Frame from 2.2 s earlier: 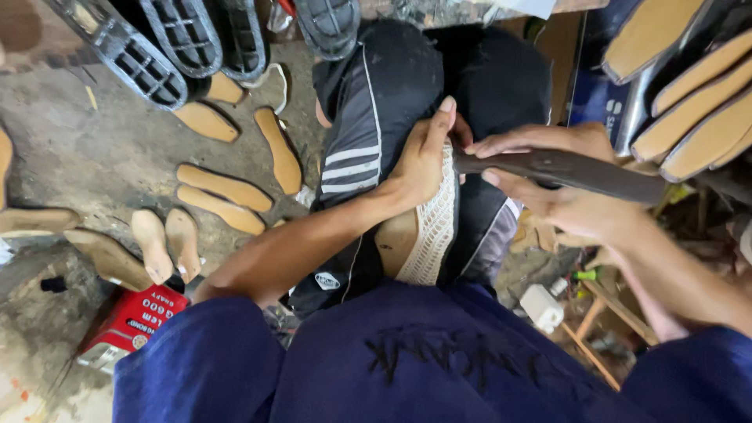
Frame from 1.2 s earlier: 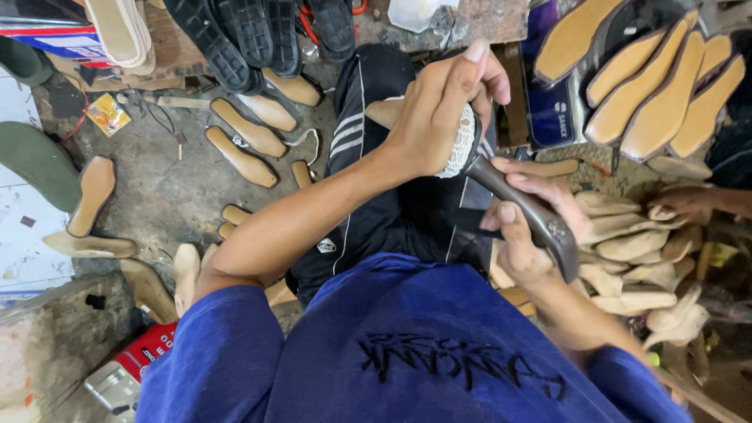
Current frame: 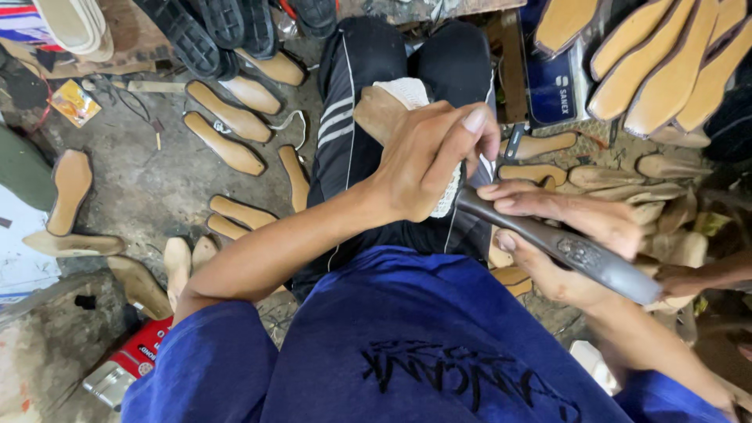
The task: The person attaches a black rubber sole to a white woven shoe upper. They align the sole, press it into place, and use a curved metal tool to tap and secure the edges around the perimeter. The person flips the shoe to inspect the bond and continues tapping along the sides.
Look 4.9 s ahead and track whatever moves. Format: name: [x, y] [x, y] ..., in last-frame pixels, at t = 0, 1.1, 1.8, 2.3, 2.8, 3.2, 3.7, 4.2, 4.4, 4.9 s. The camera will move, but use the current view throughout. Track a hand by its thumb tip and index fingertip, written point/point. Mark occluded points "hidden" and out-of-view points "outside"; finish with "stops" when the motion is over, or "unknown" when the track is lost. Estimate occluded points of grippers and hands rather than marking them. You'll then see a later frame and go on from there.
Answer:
white woven shoe with black sole on a wooden last: [409, 118] [418, 145] [420, 145] [417, 134] [420, 144] [422, 133] [422, 137] stops
curved metal hammer with black handle: [562, 247] [511, 243] [522, 255] [522, 237] [512, 235] [504, 216] [516, 212] [508, 195] [517, 186] [511, 172]
left hand: [471, 118]/[480, 158] [426, 166]/[411, 146] [429, 167]/[419, 152] [432, 170]/[424, 153] [427, 177]/[432, 162] [431, 180]/[424, 155] [432, 183]/[423, 159] [430, 182]/[421, 160] stops
right hand: [511, 227]/[514, 208] [502, 245]/[490, 220] [478, 245]/[475, 228] [491, 235]/[487, 221] [481, 225]/[478, 212] [482, 206]/[478, 194] [472, 205]/[473, 191] [484, 185]/[480, 179] [474, 181]/[473, 174] [473, 162]/[471, 159]

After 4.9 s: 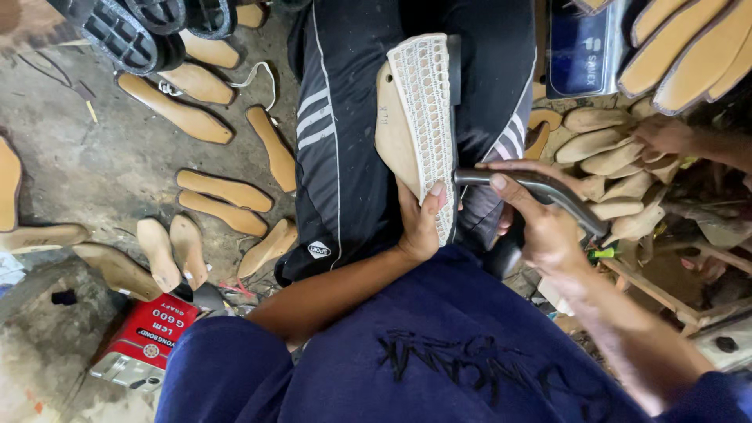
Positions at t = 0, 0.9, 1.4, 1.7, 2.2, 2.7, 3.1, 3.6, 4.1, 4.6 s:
white woven shoe with black sole on a wooden last: [425, 129] [427, 134] [432, 188] [425, 188] [424, 176] [421, 173] [422, 172] [417, 184] [416, 186] [416, 193]
curved metal hammer with black handle: [538, 190] [538, 128] [526, 181] [525, 180] [537, 160] [528, 158] [543, 136] [534, 147] [544, 127] [543, 146]
left hand: [439, 185]/[421, 151] [441, 184]/[428, 150] [414, 178]/[403, 139] [440, 122]/[431, 101] [438, 118]/[437, 101] [436, 126]/[435, 104] [438, 132]/[437, 107] [426, 124]/[431, 108] [427, 131]/[431, 117] [413, 105]/[421, 116]
right hand: [495, 178]/[490, 166] [483, 120]/[487, 104] [512, 171]/[495, 158] [512, 173]/[496, 157] [496, 161]/[491, 149] [504, 154]/[497, 140] [501, 139]/[495, 126] [493, 147]/[488, 133] [494, 130]/[490, 115] [507, 144]/[494, 126]

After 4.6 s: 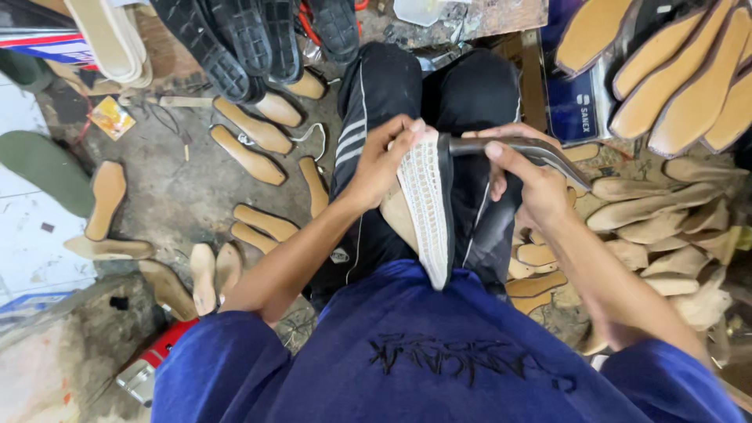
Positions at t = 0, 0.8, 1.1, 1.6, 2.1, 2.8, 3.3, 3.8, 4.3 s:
white woven shoe with black sole on a wooden last: [425, 202] [457, 148] [461, 121] [453, 115] [443, 144] [426, 178] [433, 174] [430, 168] [435, 173]
curved metal hammer with black handle: [524, 150] [532, 209] [575, 211] [581, 182] [545, 235] [530, 224] [521, 250] [514, 234] [521, 200]
left hand: [423, 127]/[430, 138] [456, 155]/[441, 155] [465, 160]/[450, 156] [451, 151]/[437, 146] [456, 208]/[449, 201] [405, 175]/[402, 149] [427, 200]/[436, 185] [425, 197]/[429, 182] [430, 206]/[432, 193]
right hand: [493, 147]/[485, 138] [533, 209]/[522, 184] [536, 214]/[534, 190] [529, 192]/[524, 171] [532, 236]/[519, 215] [511, 234]/[498, 216] [502, 240]/[494, 229] [491, 226]/[487, 219] [482, 201]/[478, 194]

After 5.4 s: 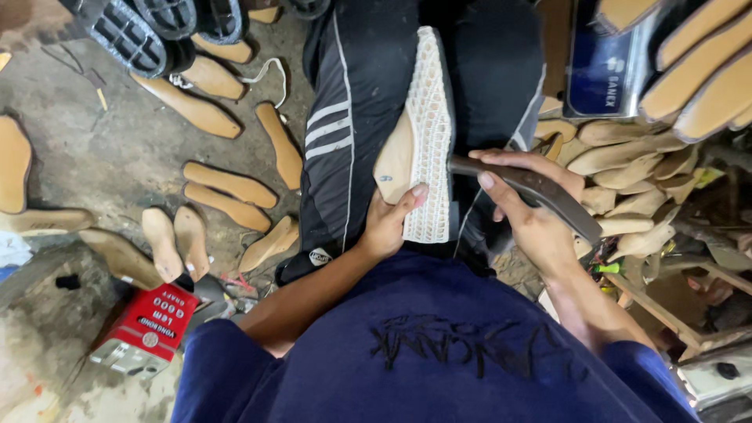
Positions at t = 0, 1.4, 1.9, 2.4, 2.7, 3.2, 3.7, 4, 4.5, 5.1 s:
white woven shoe with black sole on a wooden last: [423, 147] [415, 171] [419, 173] [412, 165] [411, 168] [415, 168] [412, 171] [415, 168] [410, 173] [408, 175]
curved metal hammer with black handle: [531, 188] [525, 184] [529, 173] [528, 145] [665, 176] [622, 206] [526, 206] [556, 211] [528, 183] [533, 206]
left hand: [419, 192]/[422, 172] [412, 217]/[410, 193] [413, 220]/[413, 196] [413, 205]/[415, 181] [411, 207]/[410, 181] [412, 208]/[417, 184] [412, 209]/[420, 186] [412, 206]/[424, 184] [412, 209]/[421, 187] [412, 216]/[415, 186]
right hand: [490, 172]/[487, 158] [474, 175]/[473, 159] [470, 173]/[466, 150] [470, 161]/[466, 146] [588, 164]/[589, 143] [518, 180]/[521, 163] [476, 190]/[477, 170] [501, 197]/[504, 177] [485, 176]/[485, 156] [493, 201]/[499, 181]

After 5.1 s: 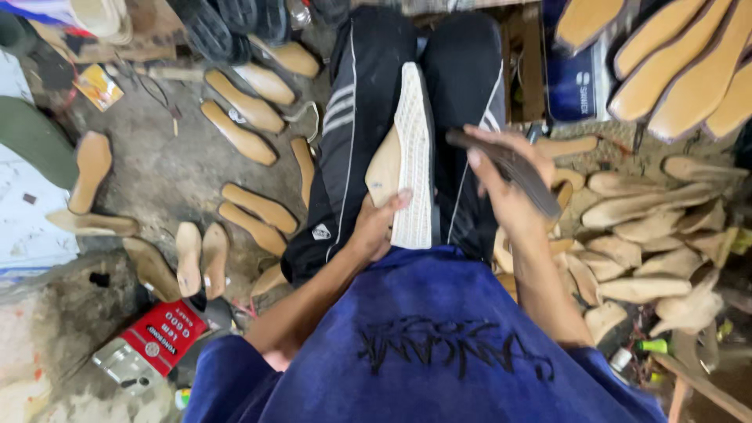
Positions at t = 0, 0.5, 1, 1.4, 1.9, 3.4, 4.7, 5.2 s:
white woven shoe with black sole on a wooden last: [407, 162] [438, 147] [457, 63] [451, 66] [450, 66] [422, 52] [456, 61] [448, 62]
curved metal hammer with black handle: [510, 165] [492, 215] outside [539, 113] [596, 137] [502, 51] [492, 104] [510, 86]
left hand: [408, 196]/[414, 177] [389, 154]/[399, 112] [381, 30]/[376, 14] [387, 38]/[380, 18] [378, 18]/[387, 18] [385, 20]/[388, 18] [389, 14]/[395, 22] [388, 18]/[394, 25]
right hand: [474, 161]/[478, 143] [477, 221]/[481, 224] [671, 216]/[680, 195] [509, 139]/[510, 146] [553, 114]/[569, 97] [431, 56]/[434, 27] [488, 157]/[495, 139] [491, 130]/[493, 138]

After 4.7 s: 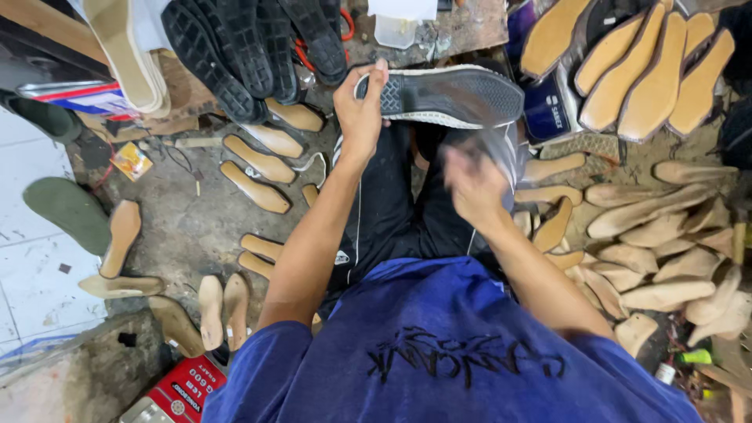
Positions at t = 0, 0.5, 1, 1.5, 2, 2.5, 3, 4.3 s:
curved metal hammer with black handle: [472, 120] [486, 107] [628, 176] [581, 185] [513, 115] [650, 179] [546, 128] [480, 109]
right hand: [477, 163]/[480, 148] [477, 144]/[481, 152] [552, 177]/[547, 161] [549, 176]/[535, 171] [499, 159]/[499, 164] [586, 183]/[569, 183] [553, 161]/[542, 167] [460, 143]/[464, 146]

